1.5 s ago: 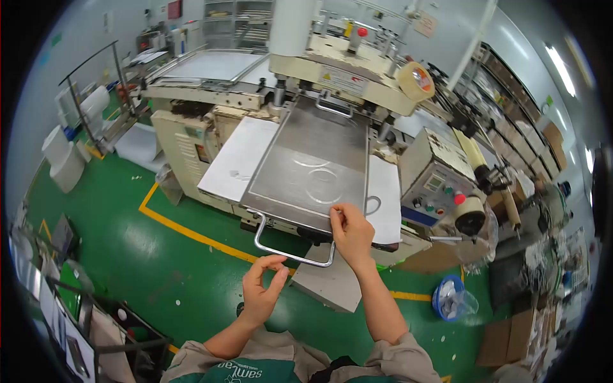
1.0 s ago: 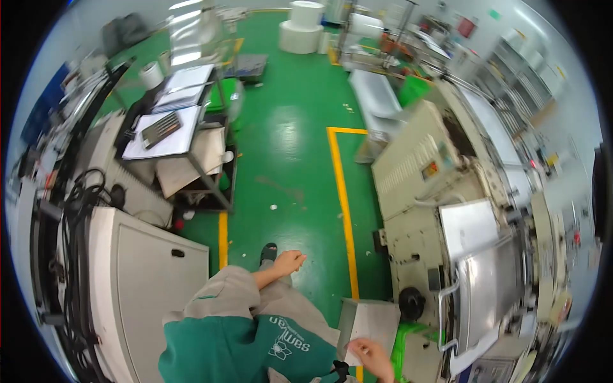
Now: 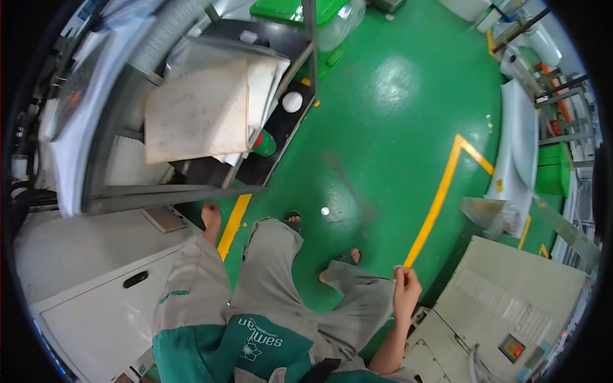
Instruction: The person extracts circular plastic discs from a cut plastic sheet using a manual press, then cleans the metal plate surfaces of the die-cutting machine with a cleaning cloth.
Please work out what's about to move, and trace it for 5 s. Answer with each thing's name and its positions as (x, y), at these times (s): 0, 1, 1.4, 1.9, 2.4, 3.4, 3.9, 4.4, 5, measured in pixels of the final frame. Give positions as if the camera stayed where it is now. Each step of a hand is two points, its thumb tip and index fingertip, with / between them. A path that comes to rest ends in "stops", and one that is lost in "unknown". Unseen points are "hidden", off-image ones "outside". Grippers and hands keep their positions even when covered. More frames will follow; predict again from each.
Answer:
green plastic bottle: (265, 145) (233, 176) (246, 221) (358, 217) (339, 229) (291, 190) (373, 197) (522, 364) hidden
red bottle cap: (256, 140) (252, 194) (251, 215) (368, 225) (352, 213) (329, 194) stops
black cleaning cloth: hidden (268, 121) (329, 175) (370, 251) (371, 233) (348, 209) (405, 237) outside hidden
left hand: (214, 203)/(213, 203) (233, 180)/(217, 176) (271, 211)/(255, 192) (361, 239)/(365, 210) (329, 239)/(350, 227) (297, 204)/(290, 182) (369, 212)/(378, 180) unknown
right hand: (400, 271)/(398, 274) (273, 134)/(281, 128) (319, 163)/(328, 150) (361, 231)/(380, 227) (346, 253)/(345, 253) (341, 203)/(344, 192) (417, 230)/(430, 216) outside unknown

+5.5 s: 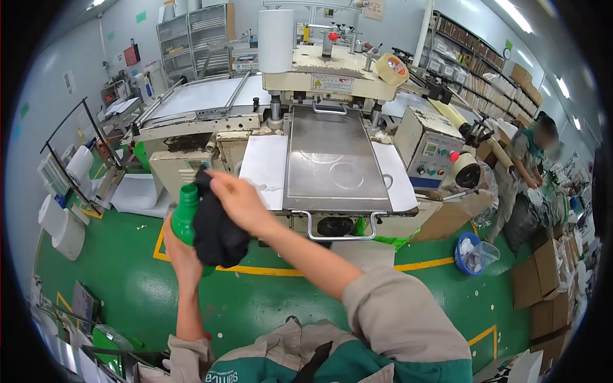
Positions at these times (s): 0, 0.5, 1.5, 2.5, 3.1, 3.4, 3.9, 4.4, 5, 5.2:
green plastic bottle: (187, 220) (233, 158) (238, 159) (242, 164) stops
black cleaning cloth: (218, 230) (343, 147) (337, 140) (335, 145) (331, 129) (338, 123) (342, 139) (347, 126) (321, 153) (346, 128)
left hand: (200, 231)/(171, 211) (251, 167)/(216, 149) (259, 170)/(220, 152) (264, 176)/(221, 164) (265, 179)/(221, 171) (264, 179)/(221, 169) (256, 176)/(217, 172) stops
right hand: (218, 182)/(213, 172) (326, 134)/(324, 126) (317, 131)/(315, 123) (314, 140)/(312, 129) (314, 124)/(315, 115) (318, 122)/(319, 113) (322, 135)/(319, 124) (325, 124)/(324, 115) (310, 162)/(300, 149) (326, 128)/(323, 119)

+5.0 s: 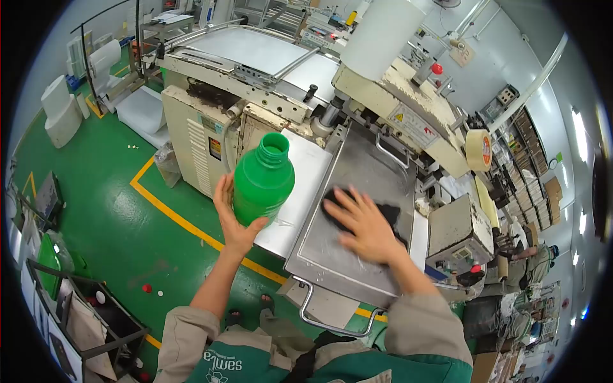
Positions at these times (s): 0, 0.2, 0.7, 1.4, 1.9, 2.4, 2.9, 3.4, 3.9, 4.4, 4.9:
green plastic bottle: (263, 182) (262, 182) (262, 182) (262, 180) (263, 183) (211, 201) (134, 314) (115, 330) (144, 334) (148, 325) (136, 319)
red bottle cap: (147, 288) (147, 288) (147, 288) (147, 288) (147, 288) (147, 288) (147, 288) (147, 288) (143, 305) (140, 325) (129, 319)
black cleaning cloth: (364, 218) (401, 189) (393, 195) (416, 215) (432, 218) (402, 197) (291, 290) (104, 313) stops
left hand: (269, 217)/(223, 175) (270, 220)/(223, 177) (268, 218)/(224, 175) (283, 214)/(235, 164) (285, 216)/(237, 161) (242, 219)/(190, 194) (155, 314)/(116, 321) (124, 329)/(107, 336) (150, 331)/(138, 339) (154, 322)/(142, 327) (140, 315)/(129, 322)
right hand: (346, 223)/(341, 197) (379, 176)/(380, 159) (360, 194)/(362, 171) (383, 217)/(385, 194) (380, 207)/(383, 184) (355, 200)/(352, 176) (332, 215)/(326, 191) (131, 278)/(131, 270) (137, 296)/(132, 295) (140, 319)/(136, 321) (128, 317)/(126, 314)

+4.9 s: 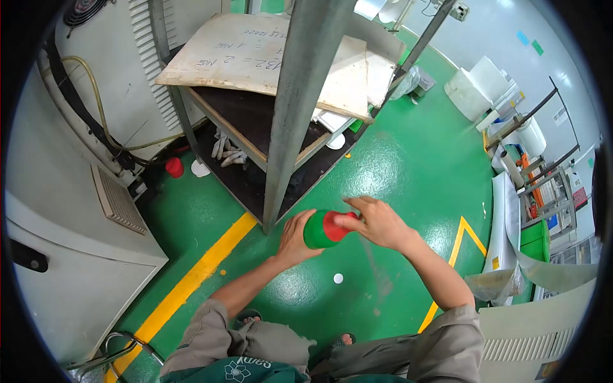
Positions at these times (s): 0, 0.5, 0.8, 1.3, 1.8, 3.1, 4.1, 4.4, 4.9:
green plastic bottle: (317, 231) (297, 193) hidden hidden hidden hidden hidden hidden hidden
red bottle cap: (336, 225) (304, 177) hidden hidden hidden hidden hidden hidden hidden
left hand: (323, 246)/(312, 209) (314, 199)/(279, 179) (296, 173)/(287, 162) unknown
right hand: (344, 225)/(348, 216) (299, 180)/(307, 168) (279, 162)/(296, 148) (286, 164)/(291, 154) (279, 162)/(284, 158) unknown

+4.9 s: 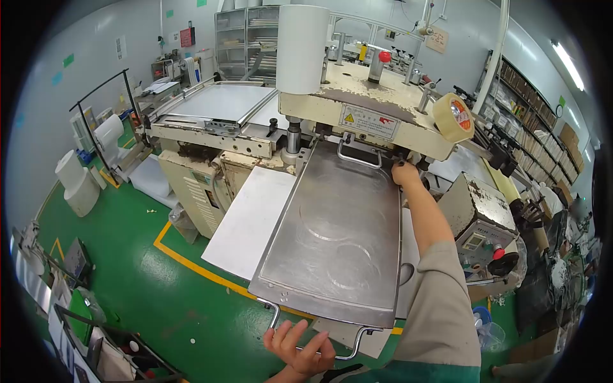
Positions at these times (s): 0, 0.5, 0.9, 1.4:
metal plate with handles: (338, 230) (338, 230) (347, 195) (352, 164)
left hand: (321, 343)/(322, 335) (326, 334)/(322, 325) (362, 242)/(360, 216) (377, 175)/(376, 161)
right hand: (397, 166)/(399, 166) (397, 170)/(399, 171) (401, 182)/(397, 173) (369, 206)/(371, 202)

